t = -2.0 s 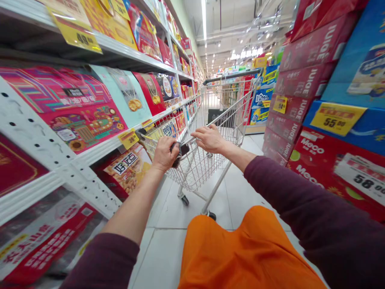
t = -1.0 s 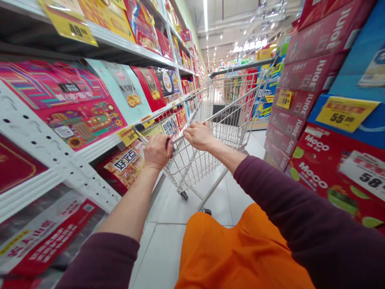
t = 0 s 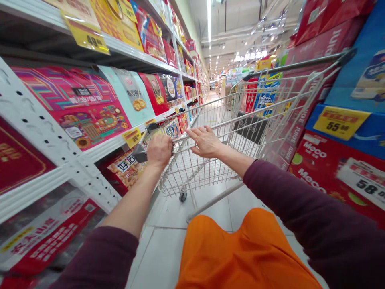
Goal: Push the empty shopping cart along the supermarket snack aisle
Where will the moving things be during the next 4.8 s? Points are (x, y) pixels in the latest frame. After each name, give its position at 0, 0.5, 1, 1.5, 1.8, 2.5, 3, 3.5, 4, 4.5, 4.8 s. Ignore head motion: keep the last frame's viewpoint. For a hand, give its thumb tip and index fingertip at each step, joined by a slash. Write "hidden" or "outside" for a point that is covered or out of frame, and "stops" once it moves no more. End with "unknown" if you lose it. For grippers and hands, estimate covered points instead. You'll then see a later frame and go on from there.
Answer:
metal wire shopping cart: (224, 144) (227, 142) (228, 144) (231, 143) (229, 144) (232, 144) (234, 143) (233, 144) (230, 143) stops
dark gray cleaning cloth: (171, 146) (183, 142) (182, 142) (168, 146) (191, 139) (182, 142) (208, 133) (196, 135) (237, 125) (236, 126) (283, 113)
left hand: (169, 141)/(170, 144) (180, 139)/(183, 136) (180, 141)/(183, 136) (165, 145)/(167, 140) (188, 138)/(190, 135) (179, 138)/(181, 136) (208, 135)/(208, 124) (196, 143)/(190, 124) (189, 143)/(187, 135) (202, 139)/(203, 131) (196, 140)/(196, 132)
right hand: (192, 148)/(186, 131) (204, 145)/(200, 126) (205, 145)/(200, 126) (205, 145)/(200, 126) (206, 145)/(201, 127) (213, 136)/(207, 126) (212, 140)/(206, 125) (194, 137)/(190, 125) (238, 126)/(232, 118) (234, 126)/(229, 120) (279, 114)/(278, 105)

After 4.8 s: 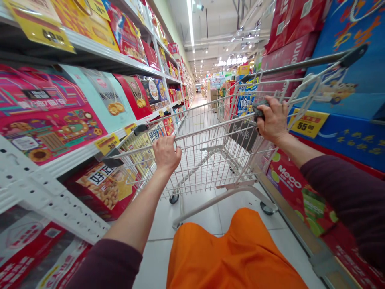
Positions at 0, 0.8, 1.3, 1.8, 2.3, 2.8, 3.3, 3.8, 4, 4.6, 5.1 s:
dark gray cleaning cloth: (259, 116) (263, 113) (235, 119) (243, 116) (202, 127) (227, 122) (197, 129) (208, 125) (187, 131) (208, 126) (193, 131)
left hand: (177, 147)/(177, 138) (206, 146)/(205, 128) (205, 145)/(202, 129) (195, 148)/(192, 130) (197, 148)/(191, 131) (187, 151)/(182, 133) (185, 153)/(181, 134) (174, 151)/(169, 136) stops
right hand: (256, 118)/(254, 109) (258, 113)/(256, 107) (233, 124)/(228, 117) (242, 122)/(236, 114) (204, 133)/(195, 130) (227, 126)/(220, 121) (198, 135)/(189, 132) (208, 131)/(200, 128) (189, 139)/(180, 137) (210, 133)/(200, 128) (196, 136)/(186, 134)

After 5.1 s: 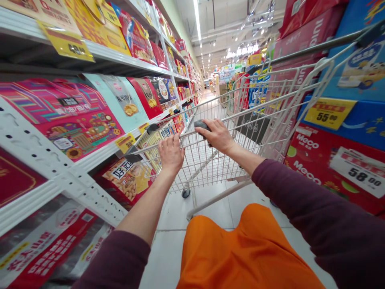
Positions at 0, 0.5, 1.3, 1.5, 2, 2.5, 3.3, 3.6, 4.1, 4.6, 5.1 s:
dark gray cleaning cloth: (202, 127) (204, 125) (194, 128) (199, 125) (198, 126) (212, 125) (206, 127) (198, 128) (210, 134) (168, 147) (181, 143)
left hand: (182, 148)/(179, 134) (184, 150)/(178, 134) (185, 152)/(177, 135) (185, 152)/(178, 135) (186, 152)/(180, 134) (181, 152)/(177, 135) (181, 151)/(177, 136) (193, 136)/(186, 121) (205, 128)/(205, 126) (165, 145)/(166, 138) (176, 143)/(177, 135)
right hand: (204, 132)/(195, 130) (206, 131)/(196, 129) (193, 137)/(186, 130) (189, 138)/(181, 130) (198, 134)/(191, 127) (213, 129)/(204, 122) (207, 131)/(198, 125) (201, 133)/(194, 122) (213, 133)/(212, 115) (212, 132)/(209, 118) (188, 143)/(183, 132)

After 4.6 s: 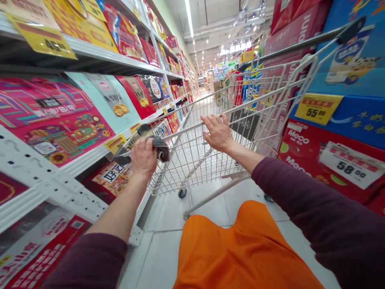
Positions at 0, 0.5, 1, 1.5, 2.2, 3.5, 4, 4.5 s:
dark gray cleaning cloth: (160, 148) (173, 143) (144, 156) (161, 149) (164, 146) (174, 144) (178, 141) (183, 139)
left hand: (157, 146)/(157, 139) (168, 143)/(169, 135) (140, 155)/(139, 148) (155, 150)/(156, 141) (159, 148)/(160, 138) (169, 147)/(170, 134) (176, 139)/(174, 129) (178, 139)/(180, 129)
right hand: (204, 131)/(201, 117) (180, 144)/(175, 132) (181, 144)/(176, 132) (188, 139)/(182, 129) (195, 138)/(190, 125) stops

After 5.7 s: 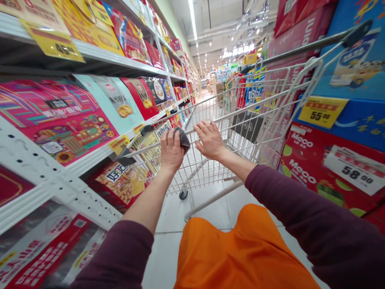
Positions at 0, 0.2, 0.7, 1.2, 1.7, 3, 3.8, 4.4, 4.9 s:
metal wire shopping cart: (221, 143) (219, 143) (219, 142) (216, 142) (219, 143) (221, 143) (214, 142) (211, 143) (209, 142)
dark gray cleaning cloth: (183, 140) (191, 136) (181, 143) (187, 140) (180, 138) (201, 126) (210, 122) (242, 107) (262, 100)
left hand: (181, 144)/(181, 132) (188, 141)/(189, 129) (177, 146)/(177, 132) (189, 142)/(178, 122) (186, 148)/(172, 129) (185, 146)/(175, 132) (195, 139)/(191, 129) (194, 142)/(189, 129) (203, 139)/(198, 125)
right hand: (195, 140)/(192, 127) (197, 140)/(193, 127) (197, 140)/(193, 127) (185, 142)/(179, 128) (183, 139)/(175, 131) (196, 129)/(189, 123) (207, 126)/(200, 122) (240, 113)/(234, 105) (259, 106)/(255, 96)

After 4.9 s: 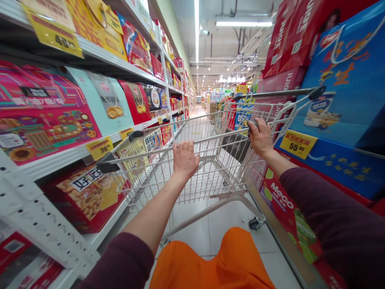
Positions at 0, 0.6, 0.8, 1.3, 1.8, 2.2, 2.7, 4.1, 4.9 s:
dark gray cleaning cloth: (253, 127) (219, 134) (231, 131) (197, 138) (223, 134) (192, 140) (216, 136) (199, 139) (234, 131)
left hand: (196, 155)/(193, 141) (190, 156)/(187, 142) (190, 157)/(186, 142) (186, 158)/(183, 143) (178, 160)/(173, 145) stops
right hand: (250, 132)/(247, 123) (220, 140)/(213, 133) (229, 137)/(225, 130) (196, 147)/(186, 140) (224, 138)/(219, 130) (190, 147)/(181, 141) (217, 140)/(211, 132) (201, 144)/(191, 138) (236, 134)/(230, 126)

